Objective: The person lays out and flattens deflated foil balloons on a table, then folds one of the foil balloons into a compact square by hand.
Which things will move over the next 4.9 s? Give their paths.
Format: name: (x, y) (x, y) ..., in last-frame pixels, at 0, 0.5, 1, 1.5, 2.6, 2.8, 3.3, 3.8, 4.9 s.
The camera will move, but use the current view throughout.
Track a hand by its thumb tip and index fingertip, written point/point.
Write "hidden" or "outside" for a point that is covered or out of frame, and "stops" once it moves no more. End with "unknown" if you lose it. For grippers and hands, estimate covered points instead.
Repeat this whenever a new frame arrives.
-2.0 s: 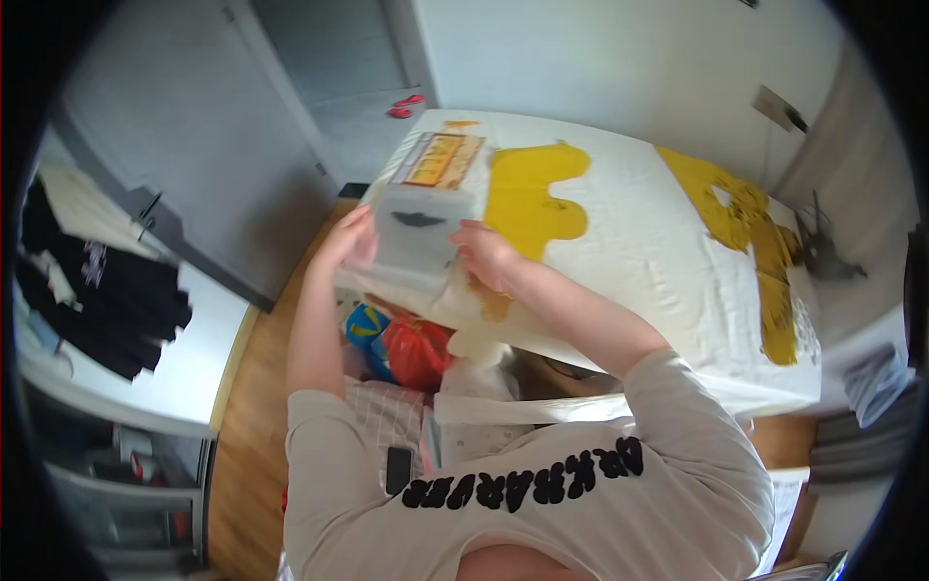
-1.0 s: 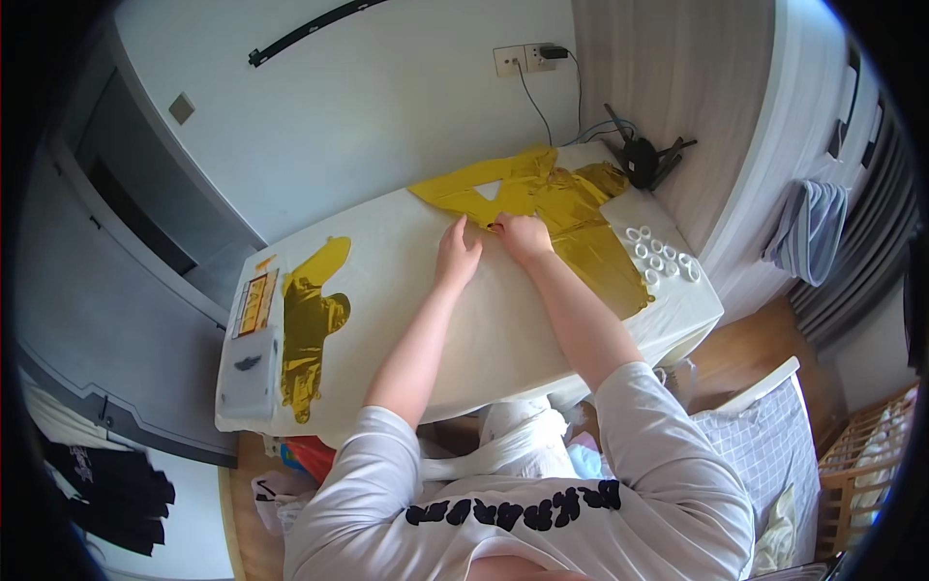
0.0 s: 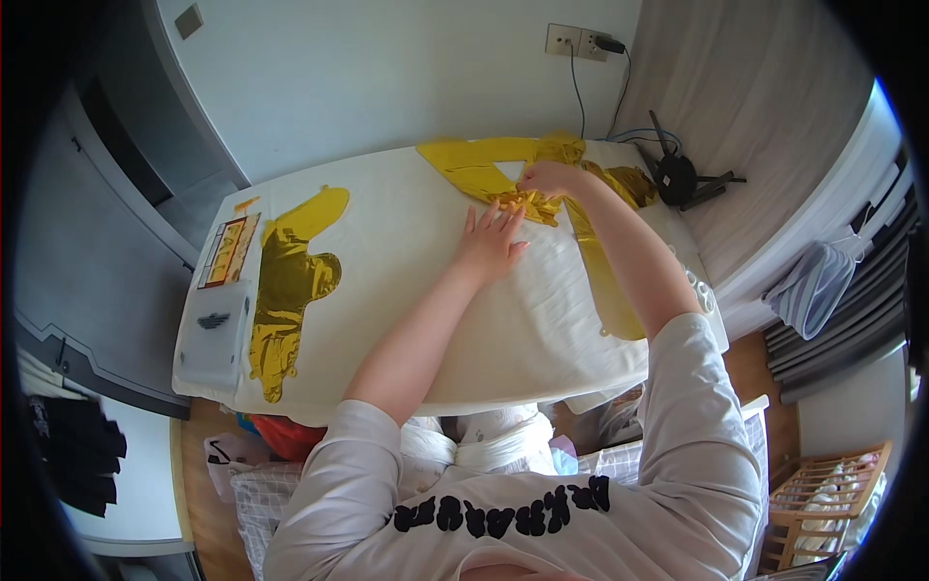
gold foil letter A balloon: (501, 174) (545, 137) (581, 38) (699, 11) (687, 421) (651, 469) (546, 415) (451, 406) (435, 289)
left hand: (523, 243)/(516, 210) (527, 248)/(518, 216) (525, 247)/(511, 210) (523, 245)/(526, 226) (509, 224)/(508, 209) (500, 240)/(504, 205) (426, 486)/(463, 379) (401, 482)/(424, 397) (278, 396)/(263, 376)
right hand: (516, 189)/(525, 193) (537, 79)/(546, 80) outside unknown

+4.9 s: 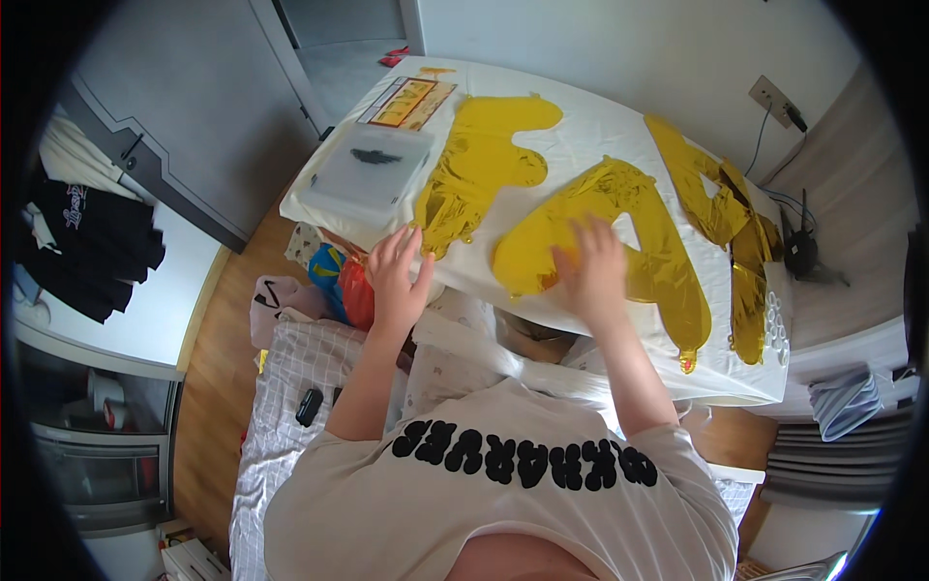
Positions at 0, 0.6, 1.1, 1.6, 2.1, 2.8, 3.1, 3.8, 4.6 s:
left hand: (429, 258)/(422, 231) (410, 267)/(421, 269) (429, 245)/(434, 247) (436, 268)/(433, 256) (436, 264)/(424, 247) (421, 263)/(407, 239) (420, 266)/(413, 249) (417, 276)/(412, 267) (415, 265)/(407, 244)
right hand: (554, 252)/(570, 221) (445, 259)/(444, 251) (455, 243)/(456, 239) (462, 250)/(451, 248) (449, 256)/(454, 251) (437, 251)/(443, 246) (432, 254)/(436, 249) (696, 233)/(703, 223) (696, 222)/(699, 217)

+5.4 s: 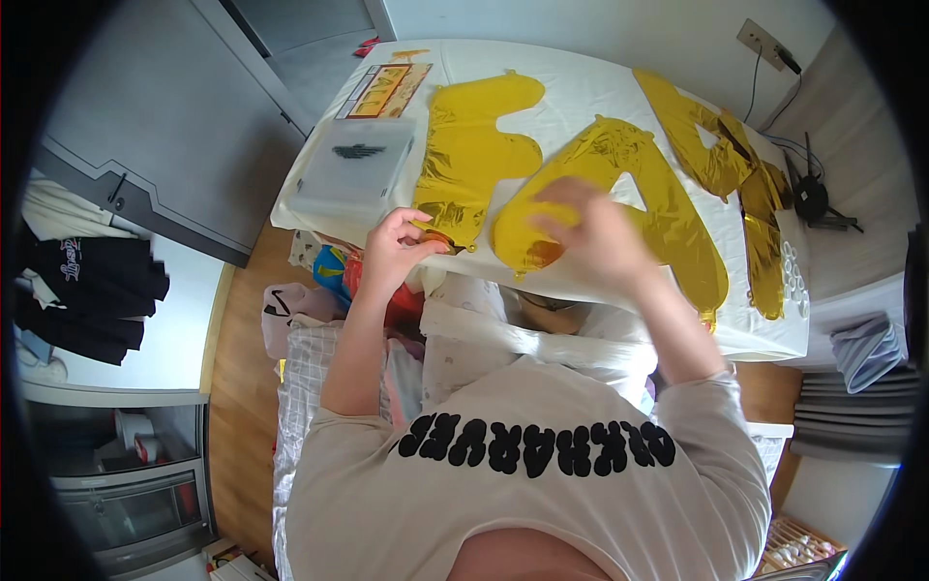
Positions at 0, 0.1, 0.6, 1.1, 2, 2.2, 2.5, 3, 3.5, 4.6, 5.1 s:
gold foil letter F balloon: (467, 148) (473, 146) (466, 152) (469, 160) (640, 107) (708, 108) (657, 226) (607, 225) (621, 222) (614, 201) (615, 195)
left hand: (438, 244)/(427, 220) (444, 242)/(433, 216) (448, 263)/(423, 234) (445, 273)/(422, 250) (496, 122)/(481, 84) (484, 112)/(477, 79) (522, 125)/(511, 102) (602, 154)/(610, 134) (617, 154)/(636, 127) (599, 172)/(589, 126) (594, 152)/(580, 111)
right hand: (537, 223)/(540, 201) (467, 244)/(469, 215) (444, 209)/(451, 208) (476, 179)/(482, 177) (734, 151)/(727, 144) (789, 188)/(788, 177) (639, 323)/(630, 318) (618, 332)/(618, 326) (678, 280)/(692, 258) (661, 270)/(667, 244) (616, 243)/(623, 212)

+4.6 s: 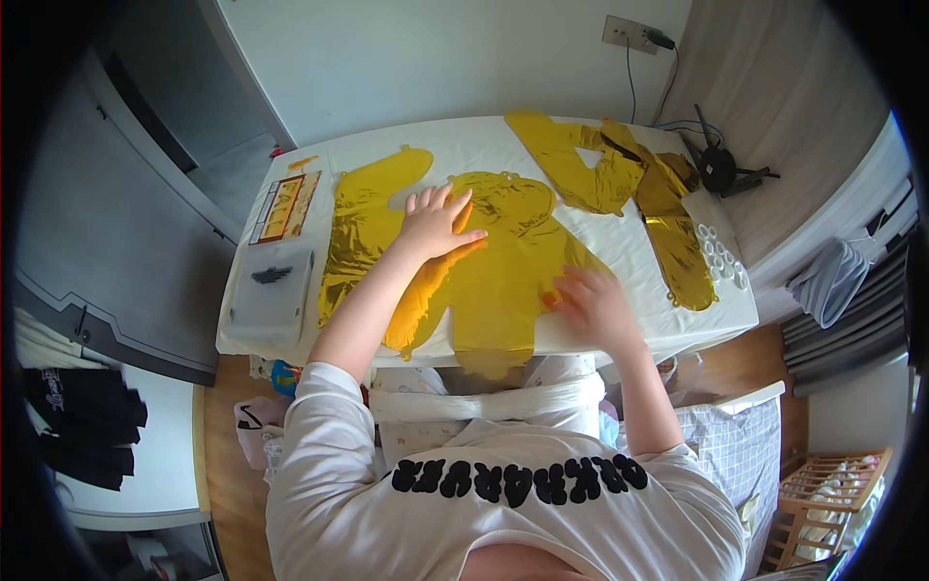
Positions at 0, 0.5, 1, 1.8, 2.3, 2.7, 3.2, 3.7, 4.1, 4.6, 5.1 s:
left hand: (482, 235)/(464, 193) (472, 218)/(453, 181) unknown
right hand: (563, 308)/(561, 282) (510, 300)/(511, 267) (509, 290)/(509, 258) (506, 288)/(506, 255) (510, 288)/(509, 255) (518, 328)/(512, 311) (516, 345)/(511, 330) (523, 347)/(516, 329) stops

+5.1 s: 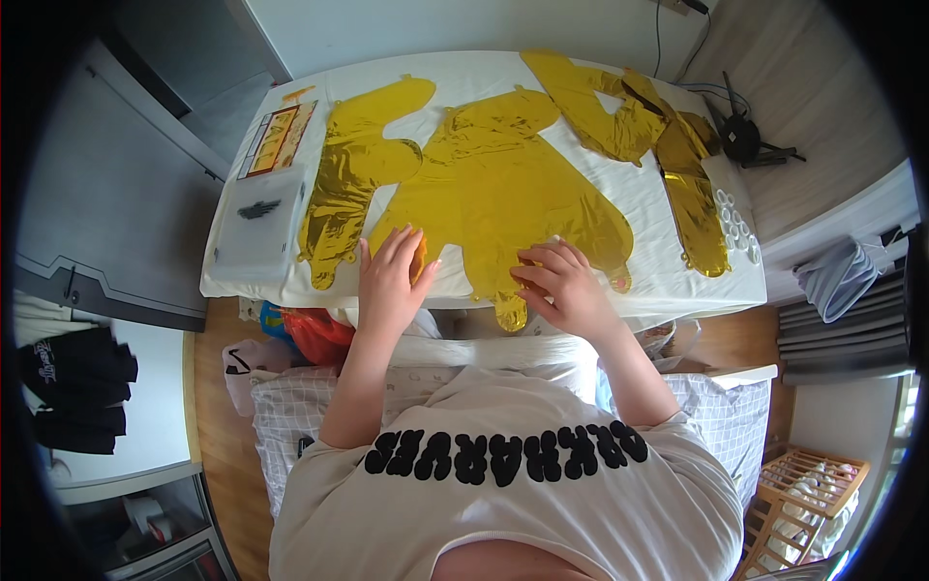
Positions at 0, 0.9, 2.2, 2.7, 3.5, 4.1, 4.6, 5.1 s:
gold foil letter L balloon: (694, 203) (694, 203) (699, 194) (697, 191) (762, 95) (726, 262) (350, 217) (260, 372)
left hand: (433, 263)/(419, 233) (646, 301)/(657, 275) (689, 242)/(699, 215) (686, 242)/(694, 214) (694, 254)/(701, 224) (649, 170)/(710, 189) (285, 250)/(297, 234) (219, 301)/(221, 287)

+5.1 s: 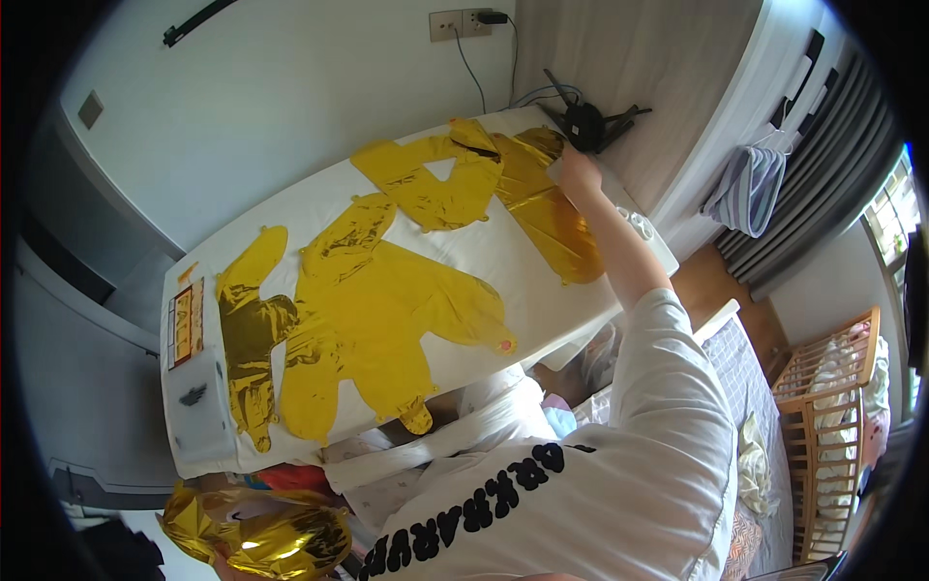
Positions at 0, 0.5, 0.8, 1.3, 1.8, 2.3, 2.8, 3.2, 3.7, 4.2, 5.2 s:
gold foil letter L balloon: (258, 530) (255, 521) (259, 513) (259, 518) (255, 516) (255, 534) (249, 536) (259, 528) (309, 425) (372, 334) (373, 307)
gold foil letter L balloon: (544, 206) (544, 206) (544, 206) (544, 206) (544, 206) (513, 197) (513, 182) (519, 176) (492, 207) stops
left hand: (197, 482)/(194, 469) (202, 490)/(202, 475) (207, 493)/(207, 479) (201, 509)/(202, 493) (202, 516)/(204, 499) (206, 557)/(203, 537) (211, 570)/(205, 548) (223, 561)/(207, 536) (281, 477)/(218, 351) (323, 375)/(349, 342) (381, 416)/(360, 383)
right hand: (556, 165)/(563, 158) (595, 172)/(608, 146) (598, 178)/(612, 154) (597, 182)/(608, 171) (602, 162)/(605, 151) (477, 168)/(473, 167) (490, 151)/(494, 142) (498, 137)/(504, 129) (416, 246)/(353, 335) (375, 231)/(358, 195) (408, 346)/(395, 321)

